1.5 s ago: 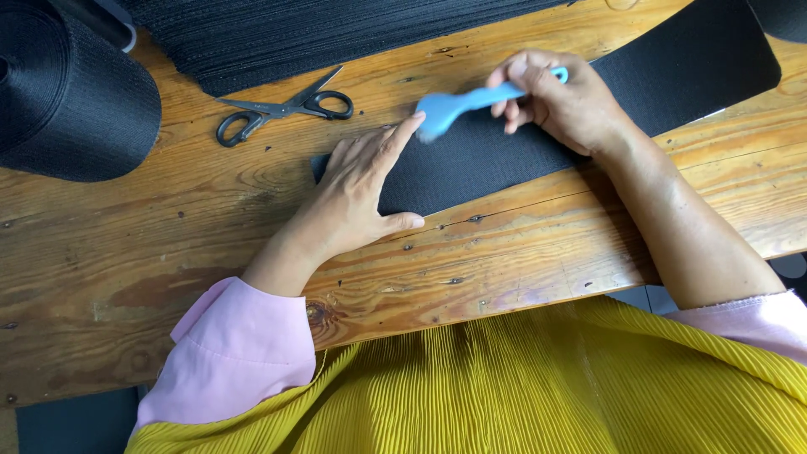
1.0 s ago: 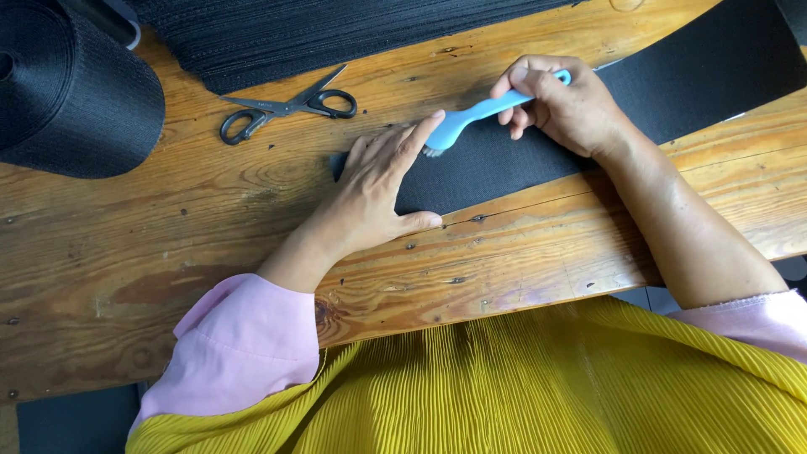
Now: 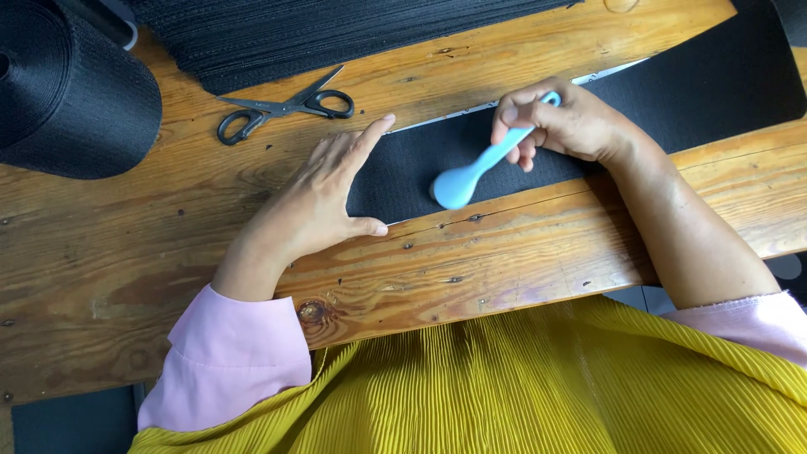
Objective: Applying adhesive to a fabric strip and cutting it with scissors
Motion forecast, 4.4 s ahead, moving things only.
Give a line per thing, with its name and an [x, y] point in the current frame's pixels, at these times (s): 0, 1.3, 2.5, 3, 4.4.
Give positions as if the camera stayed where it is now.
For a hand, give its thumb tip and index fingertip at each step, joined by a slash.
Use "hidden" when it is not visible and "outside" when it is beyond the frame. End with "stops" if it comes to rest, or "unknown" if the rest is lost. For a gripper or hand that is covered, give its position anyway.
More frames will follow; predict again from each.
black fabric strip: [567, 136] [584, 129] [592, 122] [605, 119] [604, 116]
light blue brush: [489, 156] [491, 157] [482, 149] [474, 104] [476, 164]
white printed backing card: [586, 78] [557, 72] [582, 71] stops
left hand: [383, 236]/[387, 117] [391, 229]/[392, 119] [401, 228]/[401, 117] stops
right hand: [504, 119]/[496, 142] [506, 122]/[498, 144] [502, 112]/[493, 134] [508, 72]/[483, 92] [489, 131]/[481, 152]

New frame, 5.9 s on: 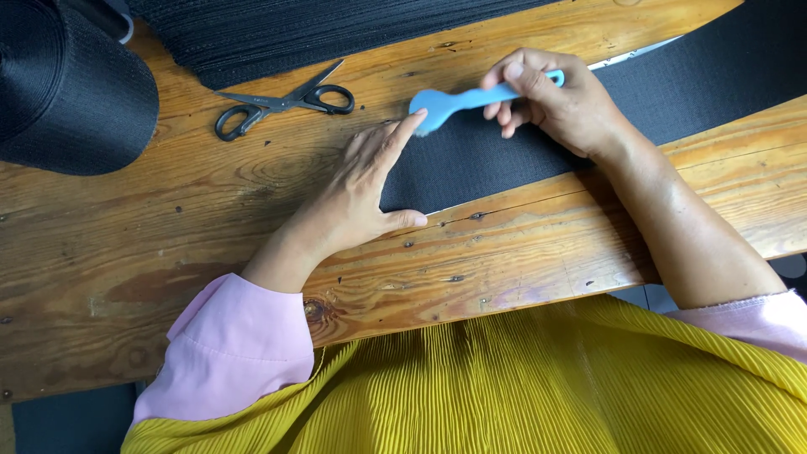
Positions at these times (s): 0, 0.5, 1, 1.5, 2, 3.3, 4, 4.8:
black fabric strip: [618, 107] [616, 107] [619, 106] [612, 104] [610, 113] [605, 113] [611, 116] [541, 149]
light blue brush: [477, 98] [473, 138] [469, 114] [470, 112] [475, 159] [451, 143] [480, 85] [488, 126]
white printed backing card: [605, 62] [605, 62] [605, 62] [605, 62] [605, 62] [605, 62] [603, 58] [489, 90]
left hand: [426, 222]/[418, 115] [427, 223]/[416, 111] [408, 227]/[402, 110] [399, 224]/[398, 115] [400, 225]/[398, 116] [408, 223]/[406, 115] [397, 223]/[397, 133] [328, 220]/[343, 144]
right hand: [509, 68]/[485, 87] [494, 99]/[478, 123] [499, 81]/[476, 102] [499, 81]/[477, 101] [491, 121]/[479, 146] [481, 123]/[458, 131] [511, 58]/[487, 75] [506, 82]/[491, 111]

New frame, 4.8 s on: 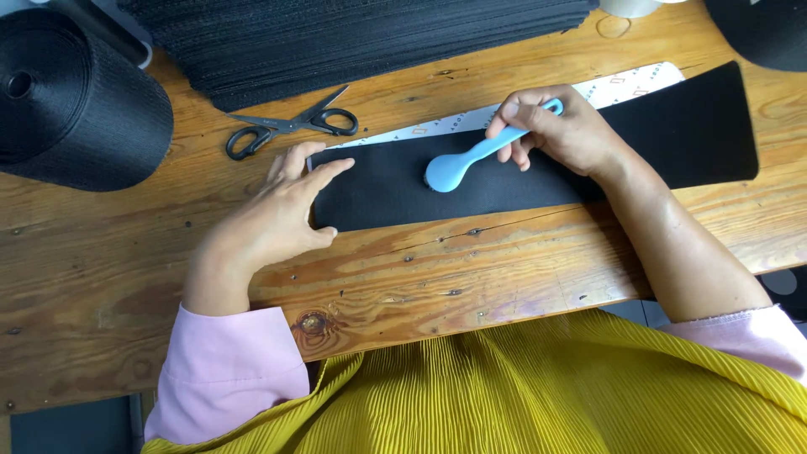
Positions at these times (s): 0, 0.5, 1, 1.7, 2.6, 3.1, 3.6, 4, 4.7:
black fabric strip: [536, 170] [501, 167] [453, 161] [422, 188] [435, 178] [408, 98] [305, 90] [237, 175] [181, 133]
light blue brush: [485, 149] [494, 136] [518, 75] [566, 49] [564, 55] stops
black-handled scissors: [290, 125] [290, 125] [290, 125] [290, 125] [290, 125] [290, 125] [290, 125] [290, 125] [370, 118]
white printed backing card: [485, 120] [465, 117] [423, 123] [393, 190] stops
left hand: [333, 236]/[349, 164] [302, 236]/[317, 165] [325, 228]/[322, 154] [307, 208]/[305, 178] [362, 235]/[362, 160] [360, 189]/[318, 95] [266, 122]/[254, 108] [233, 123]/[213, 91] [228, 161]/[223, 112]
right hand: [502, 109]/[488, 135] [515, 96]/[500, 120] [560, 42]/[535, 67] [604, 16]/[622, 25] [526, 83]/outside unknown

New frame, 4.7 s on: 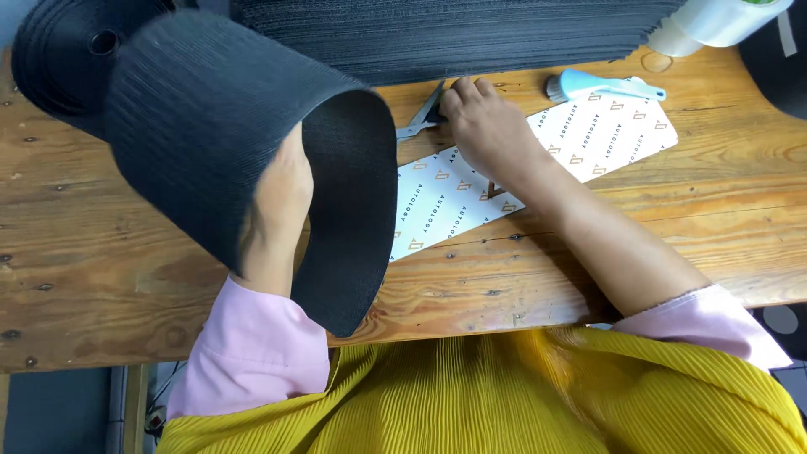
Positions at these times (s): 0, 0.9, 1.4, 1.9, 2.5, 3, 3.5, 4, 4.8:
black fabric strip: [252, 113] [318, 120] [376, 138] [405, 142] [462, 143] [498, 129] [460, 171] [467, 194] [429, 212]
black-handled scissors: [419, 124] [512, 57] [448, 160] [454, 151] [617, 72] [669, 56] [617, 65] [543, 92] [530, 135]
left hand: [289, 146]/[295, 99] [343, 111]/[343, 110] [399, 128]/[405, 139] [415, 159]/[411, 182] [412, 180]/[394, 174] [421, 322]/[413, 222] [383, 364]/[389, 317] [446, 81]/[440, 76] [435, 110]/[424, 101]
right hand: [440, 130]/[453, 106] [532, 95]/[520, 111] [485, 176]/[461, 171] [454, 210]/[440, 205] [518, 117]/[562, 91] [565, 75]/[619, 63] [509, 126]/[545, 98] [479, 164]/[497, 131] [505, 192]/[516, 178]

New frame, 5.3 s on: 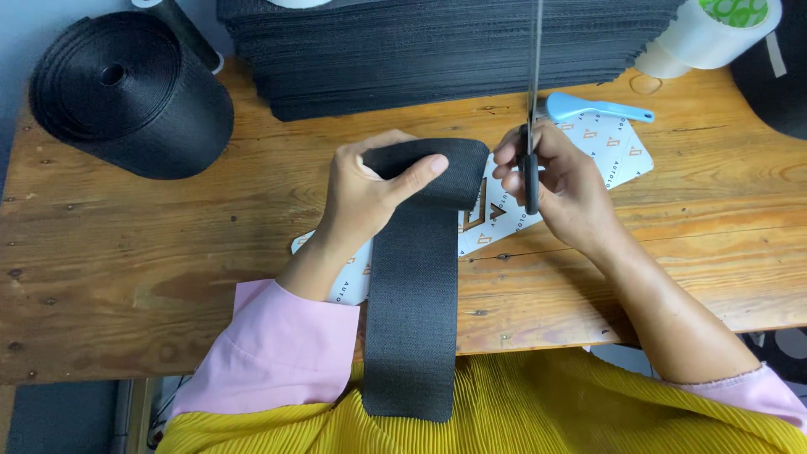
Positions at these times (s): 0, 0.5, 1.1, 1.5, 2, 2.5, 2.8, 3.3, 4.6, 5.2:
black fabric strip: [414, 240] [428, 237] [434, 212] [369, 147] [320, 97] [308, 91] [304, 80] [320, 82] [321, 78] [325, 68]
black-handled scissors: [532, 113] [576, 109] [672, 91] [616, 84] [509, 144] [578, 107] stops
left hand: [442, 159]/[430, 157] [431, 150]/[421, 185] [454, 178]/[441, 119] [347, 93]/[341, 81] [282, 78]/[273, 57] [263, 87]/[249, 65] [267, 81]/[242, 72] [257, 90]/[236, 83] [258, 93]/[267, 71] [357, 147]/[360, 165]
right hand: [497, 176]/[505, 165] [516, 156]/[526, 167] [610, 112]/[601, 125] [572, 127]/[574, 124] [522, 164]/[547, 119] [591, 106]/[544, 132] [517, 171]/[499, 138] [575, 142]/[578, 150] [589, 139]/[574, 145] [611, 95]/[597, 111]

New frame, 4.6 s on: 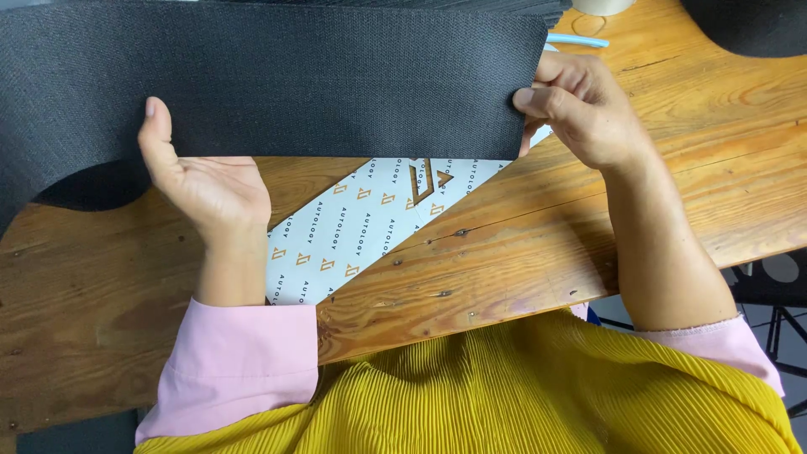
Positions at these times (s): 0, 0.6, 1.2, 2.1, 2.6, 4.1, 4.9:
black fabric strip: [214, 82] [217, 71] [412, 293] [394, 320] [391, 326] stops
black-handled scissors: [440, 76] [440, 76] [440, 76] [424, 98] [443, 77] [387, 136] [388, 134]
left hand: [154, 109]/[164, 83] [279, 148]/[287, 166] [403, 196]/[399, 152] [374, 161]/[364, 174] [331, 135]/[332, 141] [316, 138]/[314, 137] [321, 140]/[321, 137]
right hand: [521, 100]/[509, 108] [532, 48]/[526, 68] [415, 176]/[396, 129] [465, 107]/[461, 81] [486, 109]/[489, 92] [428, 194]/[466, 159] [424, 192]/[466, 156]

